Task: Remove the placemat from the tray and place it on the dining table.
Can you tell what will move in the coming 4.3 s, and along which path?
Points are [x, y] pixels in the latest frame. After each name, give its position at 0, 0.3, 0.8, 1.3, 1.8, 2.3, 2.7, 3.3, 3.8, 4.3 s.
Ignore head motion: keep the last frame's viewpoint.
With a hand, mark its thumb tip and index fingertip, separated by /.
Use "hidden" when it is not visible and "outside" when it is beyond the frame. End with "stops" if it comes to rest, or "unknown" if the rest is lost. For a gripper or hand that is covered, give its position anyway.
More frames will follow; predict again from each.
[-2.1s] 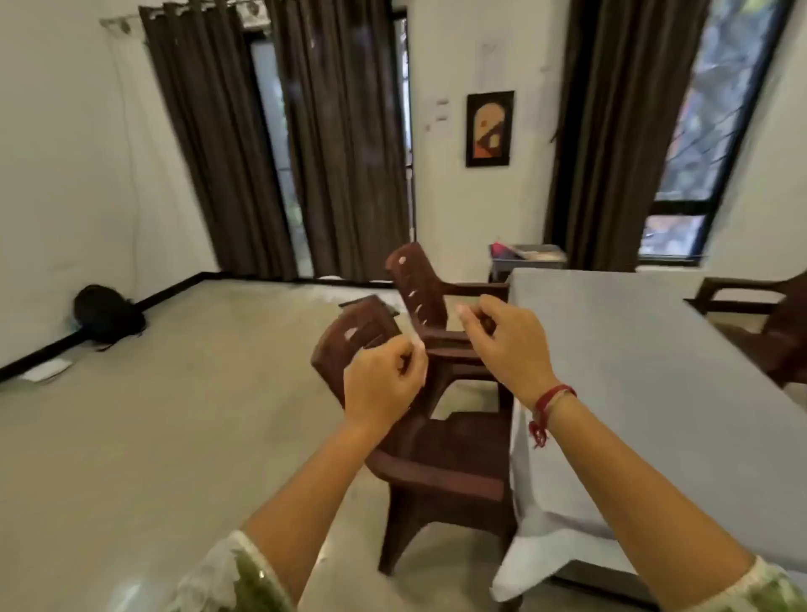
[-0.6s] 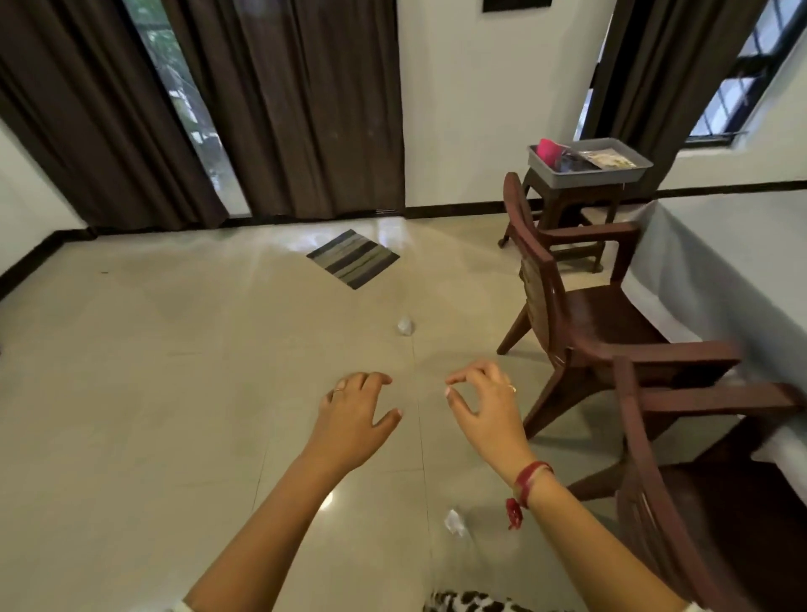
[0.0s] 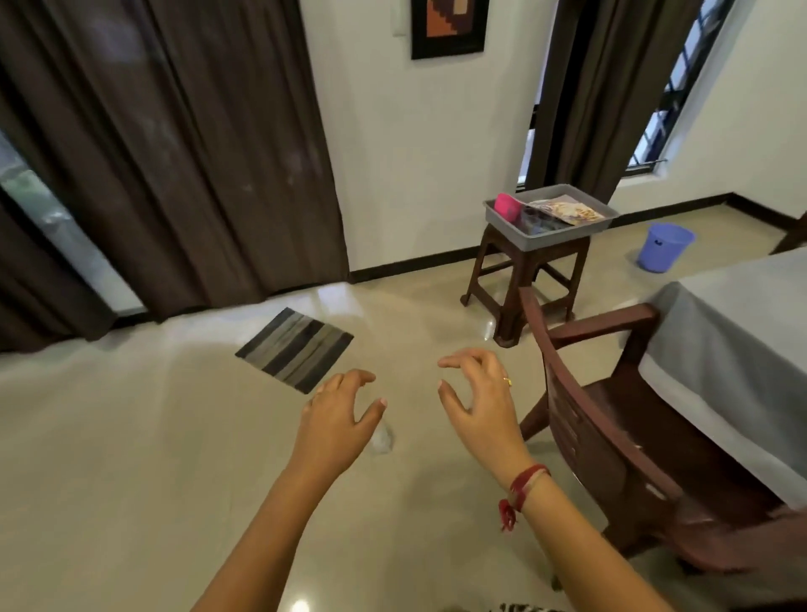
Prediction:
floral placemat: [565, 211] [565, 211] [565, 211] [565, 211] [565, 211] [546, 217] [550, 199] [547, 167] [539, 123] [557, 144]
left hand: [383, 394]/[373, 374] [376, 302]/[379, 304] [394, 263]/[398, 272] [474, 184]/[478, 188] [521, 181]/[518, 190] [521, 180]/[513, 200] [523, 172]/[519, 189] [540, 145]/[540, 143] [526, 80]/[528, 88] [527, 103]/[532, 110]
right hand: [440, 382]/[437, 364] [438, 271]/[442, 263] [504, 227]/[501, 226] [542, 203]/[541, 200] [577, 193]/[577, 194] [557, 217]/[554, 226] [561, 200]/[562, 197] [564, 169]/[563, 168] [589, 148]/[584, 148] [599, 147]/[603, 142]

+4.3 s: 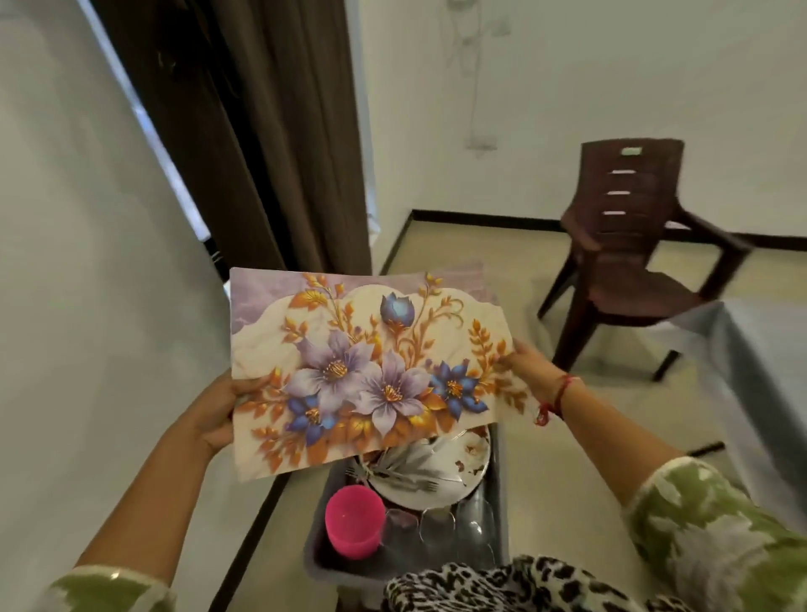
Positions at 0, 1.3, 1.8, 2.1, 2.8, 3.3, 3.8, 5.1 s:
floral placemat: [372, 366] outside outside outside outside outside outside outside
left hand: [285, 381]/[292, 364] [802, 386]/[797, 386] outside outside outside outside outside outside
right hand: [495, 365]/[486, 347] outside outside outside outside outside outside outside

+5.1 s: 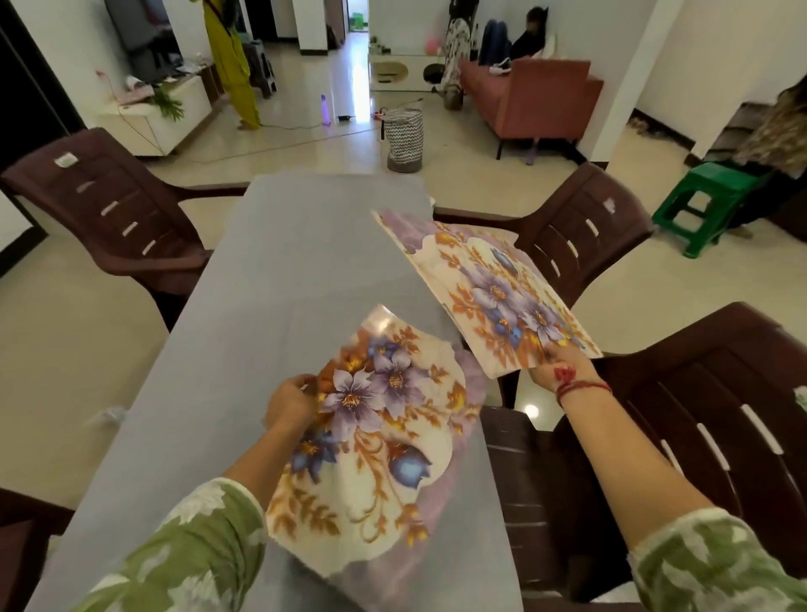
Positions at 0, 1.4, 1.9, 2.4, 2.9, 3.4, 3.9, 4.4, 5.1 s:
floral placemat: [489, 290] [474, 317] [492, 345] [588, 371] [739, 375] outside [798, 236] [715, 139] [597, 114]
floral placemat: [376, 448] [369, 448] [397, 349] stops
floral placemat: hidden hidden hidden hidden [659, 288] outside [741, 202] [619, 181] [552, 162]
left hand: [328, 388]/[322, 381] [440, 464]/[410, 402] [393, 402]/[396, 403] [530, 434]/[523, 420] [703, 420]/[616, 406] outside [754, 229]/[756, 231] [623, 174]/[640, 160] [576, 143]/[568, 139]
right hand: [539, 342]/[530, 332] [546, 336]/[542, 322] [575, 346]/[562, 328] [651, 336]/[645, 318] [804, 347]/[787, 334] outside outside [747, 158]/[737, 145] [611, 126]/[609, 120]

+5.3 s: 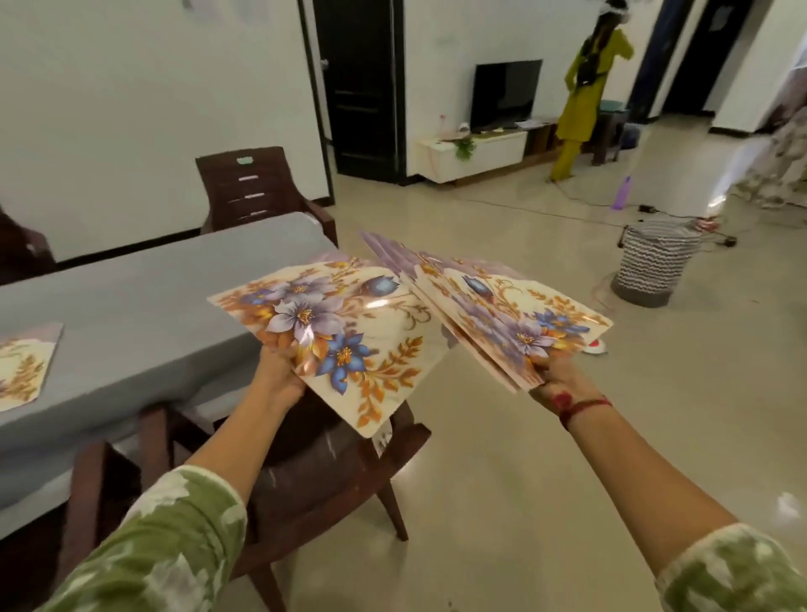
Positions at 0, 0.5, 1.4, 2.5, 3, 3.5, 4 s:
floral placemat: [504, 313] [417, 239] [312, 231] [246, 233] [276, 222] [261, 175] [214, 151]
floral placemat: [334, 331] [303, 300] [241, 323] [237, 344] [208, 361] stops
floral placemat: hidden hidden [299, 299] [254, 305] [331, 283] [273, 266] [242, 276]
left hand: [300, 315]/[307, 318] [307, 296]/[308, 284] [278, 290]/[279, 279] [249, 311]/[231, 332] [242, 235]/[255, 234] [259, 238]/[251, 249] [233, 251]/[235, 263]
right hand: [531, 362]/[521, 346] [444, 256]/[437, 249] [341, 231]/[333, 229] [272, 230]/[263, 231] [286, 208]/[274, 217] [276, 173]/[268, 170] [230, 154]/[230, 162]

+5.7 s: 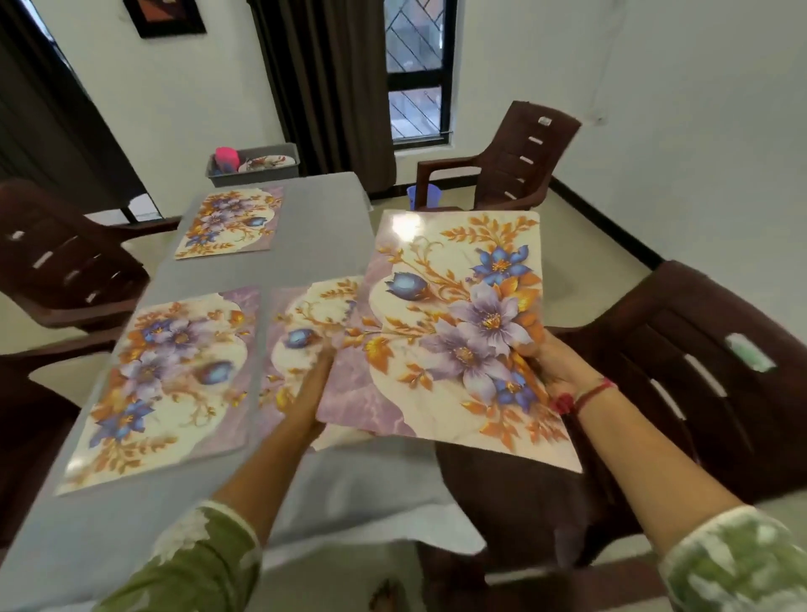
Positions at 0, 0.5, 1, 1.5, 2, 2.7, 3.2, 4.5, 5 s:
floral placemat: [451, 334] [527, 370] [655, 277] [633, 243] [510, 254] [402, 266] [366, 290] [306, 285] [303, 286]
right hand: [507, 341]/[503, 319] [792, 416]/[748, 399] outside outside [656, 172]/[645, 170] [514, 154]/[503, 154] [459, 159]/[451, 158] [360, 198]/[360, 198] [357, 200]/[347, 194]

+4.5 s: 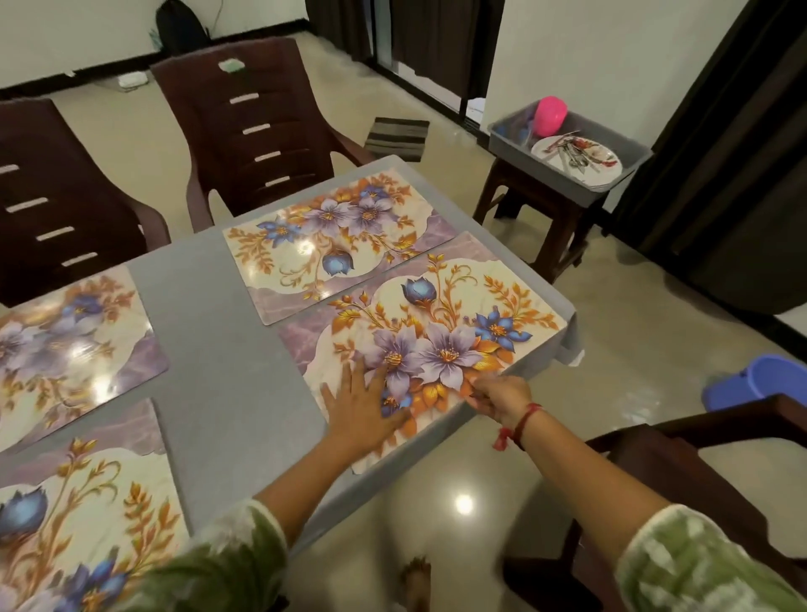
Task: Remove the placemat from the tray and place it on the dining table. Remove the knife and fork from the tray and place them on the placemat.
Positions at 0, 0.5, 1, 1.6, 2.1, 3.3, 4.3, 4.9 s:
floral placemat: [416, 341] [411, 339] [402, 328] [379, 269] stops
left hand: [410, 401]/[382, 357] [402, 419]/[372, 369] [407, 425]/[360, 375] outside outside outside outside [791, 263]/[753, 268]
right hand: [473, 384]/[476, 383] [462, 383]/[472, 353] [463, 396]/[478, 357] outside/[674, 584] outside outside outside [794, 190]/[777, 187]

